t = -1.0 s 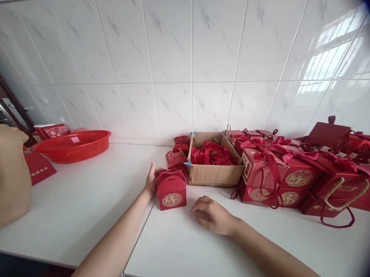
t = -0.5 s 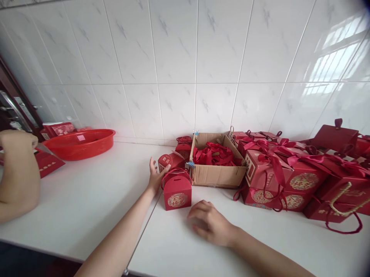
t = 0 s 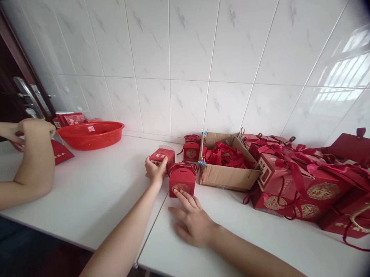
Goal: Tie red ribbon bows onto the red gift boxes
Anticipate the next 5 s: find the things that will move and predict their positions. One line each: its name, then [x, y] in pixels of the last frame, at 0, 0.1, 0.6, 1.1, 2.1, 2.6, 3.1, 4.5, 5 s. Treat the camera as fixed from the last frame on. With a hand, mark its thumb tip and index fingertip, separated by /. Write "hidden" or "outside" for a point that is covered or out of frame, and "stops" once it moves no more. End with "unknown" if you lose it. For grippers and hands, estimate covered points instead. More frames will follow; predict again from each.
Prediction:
small red gift box with gold emblem and cord handle: [182, 180] [181, 177] [189, 157] stops
red gift box with rounded slotted flaps: [162, 160] [159, 160] [159, 162] [174, 174] [183, 189] [195, 199] [207, 209] [210, 206] [228, 209]
left hand: [167, 157]/[152, 155] [162, 157]/[146, 156] [162, 157]/[142, 154] [164, 157]/[163, 156] [176, 164]/[175, 169] [193, 182]/[193, 181] [194, 196]/[194, 198] [201, 184]/[202, 182] [221, 182]/[219, 169]
right hand: [178, 233]/[170, 212] [170, 224]/[166, 202] [171, 193]/[178, 181] [215, 210]/[211, 211] [231, 193]/[228, 192] [236, 192]/[233, 188] [227, 149]/[223, 153] unknown

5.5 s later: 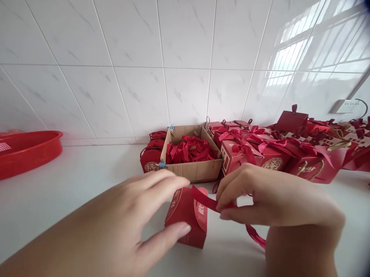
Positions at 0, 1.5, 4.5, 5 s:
red satin ribbon: [246, 223] [235, 215] hidden hidden
left hand: [183, 225]/[192, 188] [187, 199]/[180, 203] unknown
right hand: [225, 214]/[225, 230] [221, 200]/[233, 208] unknown

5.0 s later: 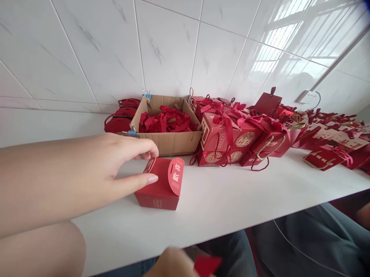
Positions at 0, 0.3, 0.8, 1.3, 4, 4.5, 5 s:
red gift box with rounded slotted flaps: hidden hidden [140, 195] [154, 186] [158, 186] [157, 187] [162, 186]
red satin ribbon: hidden [199, 237] [202, 194] [206, 191] [185, 185] [189, 179] [192, 172]

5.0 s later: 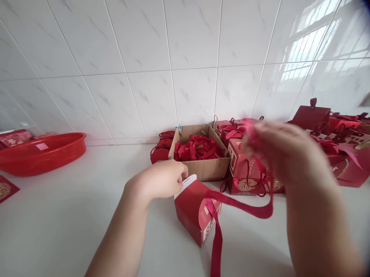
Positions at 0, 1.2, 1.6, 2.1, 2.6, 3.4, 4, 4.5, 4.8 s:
red satin ribbon: [223, 200] [220, 212] [220, 212] [220, 212] [220, 212] [220, 213] [217, 210] [209, 204] [183, 179]
left hand: [174, 190]/[178, 189] [175, 194]/[186, 192] [176, 196]/[183, 193] [176, 196]/[184, 191] [176, 197]/[184, 191] [178, 192]/[173, 190] [180, 180]/[176, 182] [164, 127]/[163, 133] [143, 117]/[142, 120]
right hand: [234, 136]/[234, 152] [202, 192]/[212, 191] [201, 191]/[209, 192] [199, 188]/[211, 186] [197, 189]/[205, 192] [192, 191]/[204, 192] [193, 188]/[207, 191] [208, 192]/[219, 191] [214, 215]/[227, 208]

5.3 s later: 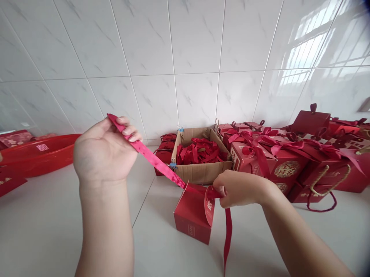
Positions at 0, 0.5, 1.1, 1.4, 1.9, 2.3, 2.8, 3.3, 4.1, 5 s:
red gift box with rounded slotted flaps: [194, 213] [196, 215] [195, 215] [196, 215] [200, 216] [209, 211] [212, 213] [212, 219] [214, 223] [214, 223]
red satin ribbon: [199, 189] [195, 192] [194, 194] [195, 194] [198, 194] [208, 191] [211, 196] [211, 198] [212, 198] [214, 201]
left hand: [118, 123]/[111, 122] [121, 124]/[117, 123] [127, 117]/[127, 121] [141, 126]/[142, 107] [145, 125]/[136, 116] [154, 124]/[147, 106] [175, 126]/[169, 113] [189, 138]/[183, 113] [184, 132]/[186, 122] [189, 131]/[186, 117]
right hand: [227, 202]/[231, 197] [220, 195]/[234, 194] [237, 168]/[230, 171] [234, 165]/[225, 164] [240, 138]/[235, 147] [248, 134]/[249, 146] [241, 138]/[229, 142] [244, 135]/[232, 139] [245, 134]/[247, 151] [258, 127]/[257, 138]

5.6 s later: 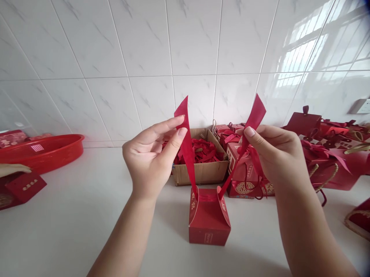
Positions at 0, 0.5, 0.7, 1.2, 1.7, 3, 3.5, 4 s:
red satin ribbon: [208, 197] [207, 198] [208, 198] [208, 198] [210, 157] [205, 163] [204, 160] [207, 162]
left hand: [185, 132]/[183, 118] [185, 133]/[183, 118] [184, 132]/[183, 118] [199, 139]/[190, 119] [212, 149]/[198, 124] [203, 163]/[196, 170] [207, 152]/[177, 170] [169, 169]/[176, 157]
right hand: [245, 131]/[244, 142] [246, 131]/[244, 137] [245, 131]/[244, 139] [233, 138]/[227, 140] [209, 158]/[212, 169] [220, 171]/[212, 174] [221, 165]/[210, 165] [245, 158]/[238, 157]

